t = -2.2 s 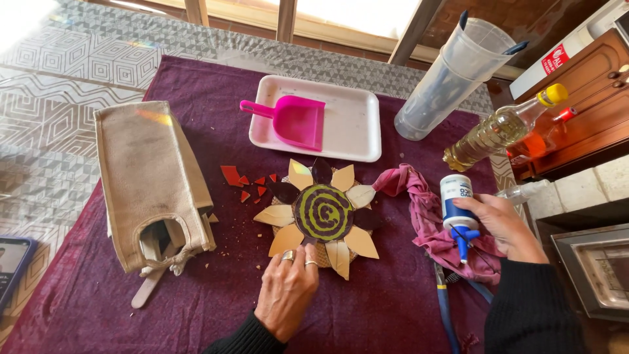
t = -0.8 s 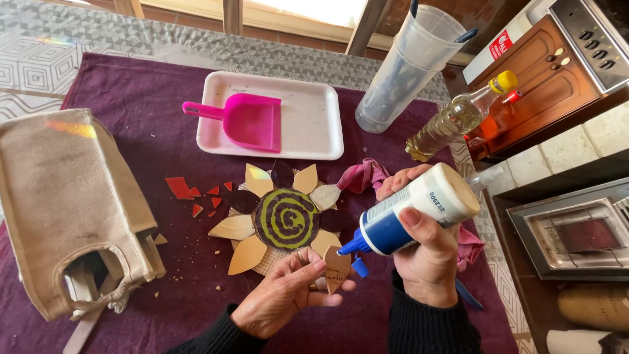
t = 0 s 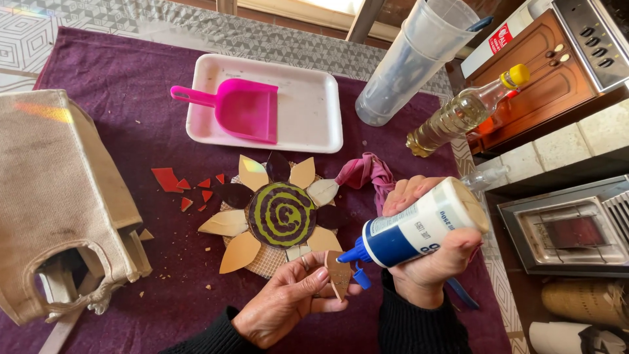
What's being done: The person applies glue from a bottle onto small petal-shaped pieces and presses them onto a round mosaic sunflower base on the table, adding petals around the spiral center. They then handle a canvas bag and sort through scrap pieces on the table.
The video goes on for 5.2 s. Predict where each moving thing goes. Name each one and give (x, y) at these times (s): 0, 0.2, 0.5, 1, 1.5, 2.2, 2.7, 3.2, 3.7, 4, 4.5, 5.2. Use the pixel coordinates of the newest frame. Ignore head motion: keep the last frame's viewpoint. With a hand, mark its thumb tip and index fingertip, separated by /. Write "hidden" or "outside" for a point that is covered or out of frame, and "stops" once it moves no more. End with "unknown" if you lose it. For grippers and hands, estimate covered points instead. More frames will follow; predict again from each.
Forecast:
white glue bottle with blue nozzle: (418, 226) (414, 228) (413, 231) (409, 231) (413, 229) (422, 220) (414, 227) (413, 229) (415, 226) (420, 220) (428, 192) (407, 199)
dark purple petal piece: (338, 273) (338, 273) (337, 272) (337, 271) (335, 267) (339, 273) (343, 279) (339, 272) (334, 266) (336, 268) (335, 275) (301, 237)
left hand: (324, 267)/(341, 261) (325, 267)/(342, 263) (323, 266)/(341, 264) (324, 266)/(339, 264) (321, 264)/(332, 261) (325, 269)/(339, 268) (329, 274)/(342, 273) (324, 269)/(336, 267) (321, 264)/(331, 261) (322, 266)/(336, 262) (319, 271)/(334, 270) (285, 244)/(299, 238)
right hand: (479, 245)/(414, 200) (473, 253)/(409, 203) (471, 261)/(407, 205) (468, 257)/(405, 206) (468, 250)/(406, 205) (468, 238)/(416, 198) (463, 249)/(408, 205) (465, 251)/(405, 207) (455, 243)/(404, 206) (462, 237)/(413, 199) (493, 157)/(454, 159) (401, 180)/(402, 177)

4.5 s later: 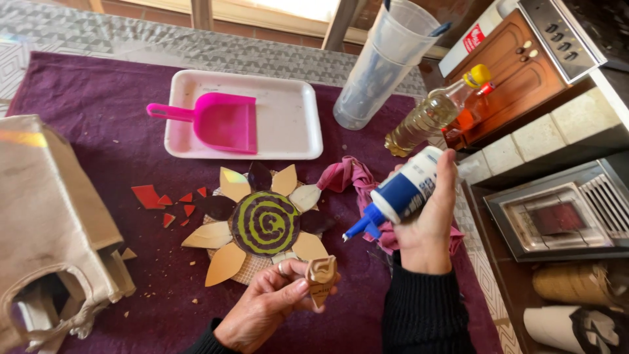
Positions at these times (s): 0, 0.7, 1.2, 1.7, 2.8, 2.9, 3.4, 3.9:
white glue bottle with blue nozzle: (405, 191) (391, 199) (392, 193) stops
dark purple petal piece: (320, 279) (285, 245) (248, 282) (183, 283) (190, 287) stops
left hand: (304, 277)/(319, 274) (269, 253)/(283, 245) (253, 299)/(241, 284) (198, 299)/(177, 288) (203, 303)/(177, 293) stops
right hand: (460, 154)/(426, 157) (382, 181)/(384, 177) (389, 219)/(403, 183) (269, 343)/(278, 317) (257, 304)/(252, 285) (257, 305)/(251, 289) (247, 313)/(254, 300) (244, 315)/(257, 298)

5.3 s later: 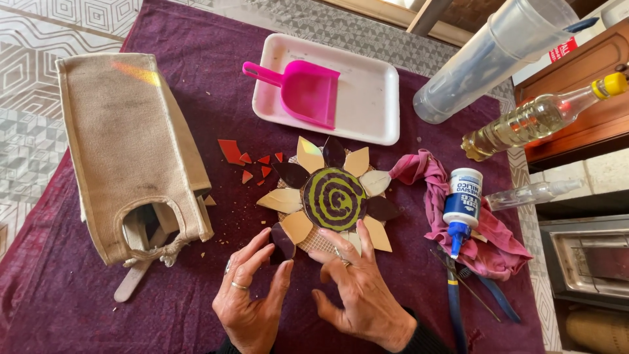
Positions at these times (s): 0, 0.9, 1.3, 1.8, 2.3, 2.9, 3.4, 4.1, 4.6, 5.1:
dark purple petal piece: (282, 243) (318, 249) (328, 243) stops
left hand: (290, 262)/(270, 245) (317, 266)/(306, 251) (331, 261)/(320, 246) (335, 255)/(322, 242) (336, 254)/(322, 241) (336, 253)/(322, 241) (335, 256)/(321, 241) (329, 265)/(325, 245) stops
right hand: (312, 286)/(325, 271) (378, 258)/(390, 261) (366, 267)/(377, 267) (364, 269)/(373, 272) (361, 271)/(369, 271) (350, 278)/(361, 269) (345, 294)/(353, 280) (338, 284)/(346, 271) (338, 282)/(347, 271) (354, 278)/(360, 272)

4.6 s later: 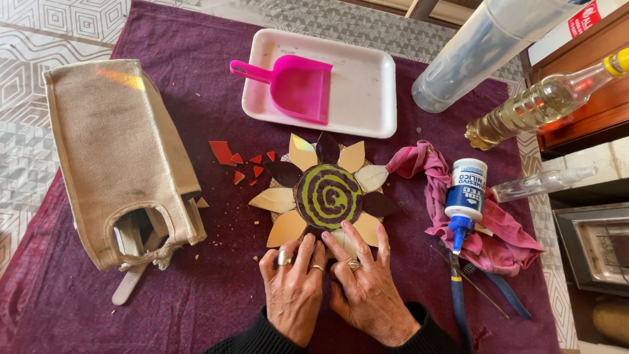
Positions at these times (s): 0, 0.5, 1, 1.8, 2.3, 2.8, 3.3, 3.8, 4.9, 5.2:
left hand: (317, 269)/(316, 242) (316, 267)/(316, 241) (316, 268)/(317, 239) (315, 270)/(316, 239) (316, 272)/(317, 242) (315, 271)/(313, 242) (320, 273)/(322, 240) (325, 274)/(322, 240) (310, 277)/(303, 237) (302, 277)/(296, 237)
right hand: (330, 281)/(338, 269) (345, 276)/(351, 270) (332, 283)/(339, 272) (326, 283)/(337, 271) (325, 284)/(335, 270) (328, 283)/(336, 272) (327, 281)/(331, 264) (328, 280)/(329, 258) (329, 282)/(337, 273) (330, 280)/(335, 269)

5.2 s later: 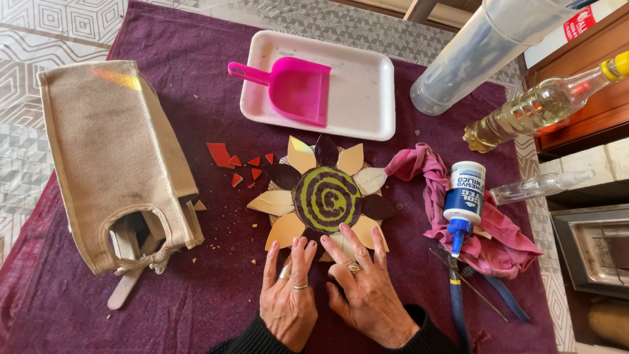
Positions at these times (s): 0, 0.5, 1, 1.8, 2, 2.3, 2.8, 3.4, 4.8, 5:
dark purple petal piece: (313, 240) (312, 237) (311, 237) (313, 238) (316, 241) (315, 239) (315, 240) (332, 276) stops
left hand: (300, 280)/(295, 240) (308, 277)/(297, 240) (307, 276)/(301, 240) (302, 275)/(302, 239) (300, 275)/(302, 240) (306, 273)/(300, 239) (310, 276)/(303, 240) (285, 265)/(286, 218) (238, 163)/(219, 118) (249, 172)/(222, 130)
right hand: (329, 282)/(334, 271) (323, 286)/(324, 240) (323, 287)/(321, 240) (323, 287)/(322, 241) (330, 281)/(354, 235) (327, 282)/(347, 236) (325, 282)/(338, 237) (363, 270)/(382, 226) (422, 243)/(437, 211) (436, 235)/(435, 205)

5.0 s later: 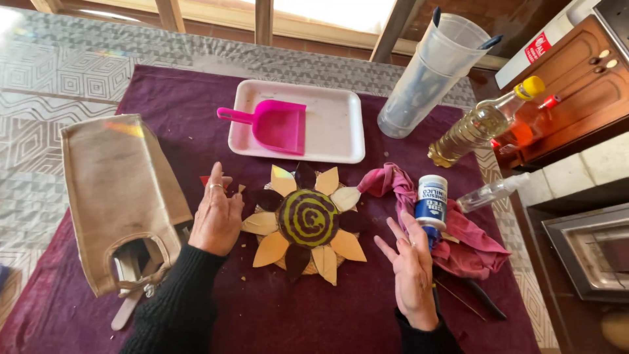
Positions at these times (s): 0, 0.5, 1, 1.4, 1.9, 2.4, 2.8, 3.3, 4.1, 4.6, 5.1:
white glue bottle with blue nozzle: (430, 205) (430, 205) (430, 205) (430, 205) (430, 205) (430, 205) (430, 205) (430, 205) (469, 196) (434, 216) (429, 192)
tan petal piece: (270, 250) (270, 250) (270, 250) (270, 250) (270, 250) (270, 250) (270, 250) (319, 265) (322, 264) (311, 236) (309, 239)
left hand: (237, 196)/(212, 162) (258, 179)/(217, 159) (270, 183)/(217, 155) (261, 208)/(200, 181) (254, 243)/(182, 225) (263, 256)/(200, 243) (313, 301)/(281, 262) (311, 296)/(319, 269) (316, 287)/(320, 270) (286, 231)/(292, 230) (292, 243)/(291, 236)
right hand: (404, 238)/(404, 213) (393, 228)/(393, 209) (387, 218)/(391, 198) (373, 216)/(384, 187) (350, 188)/(358, 157) (339, 175)/(348, 144) (377, 217)/(379, 192) (449, 202)/(460, 195) (471, 195)/(467, 183) (420, 215)/(434, 191) (456, 173)/(429, 177)

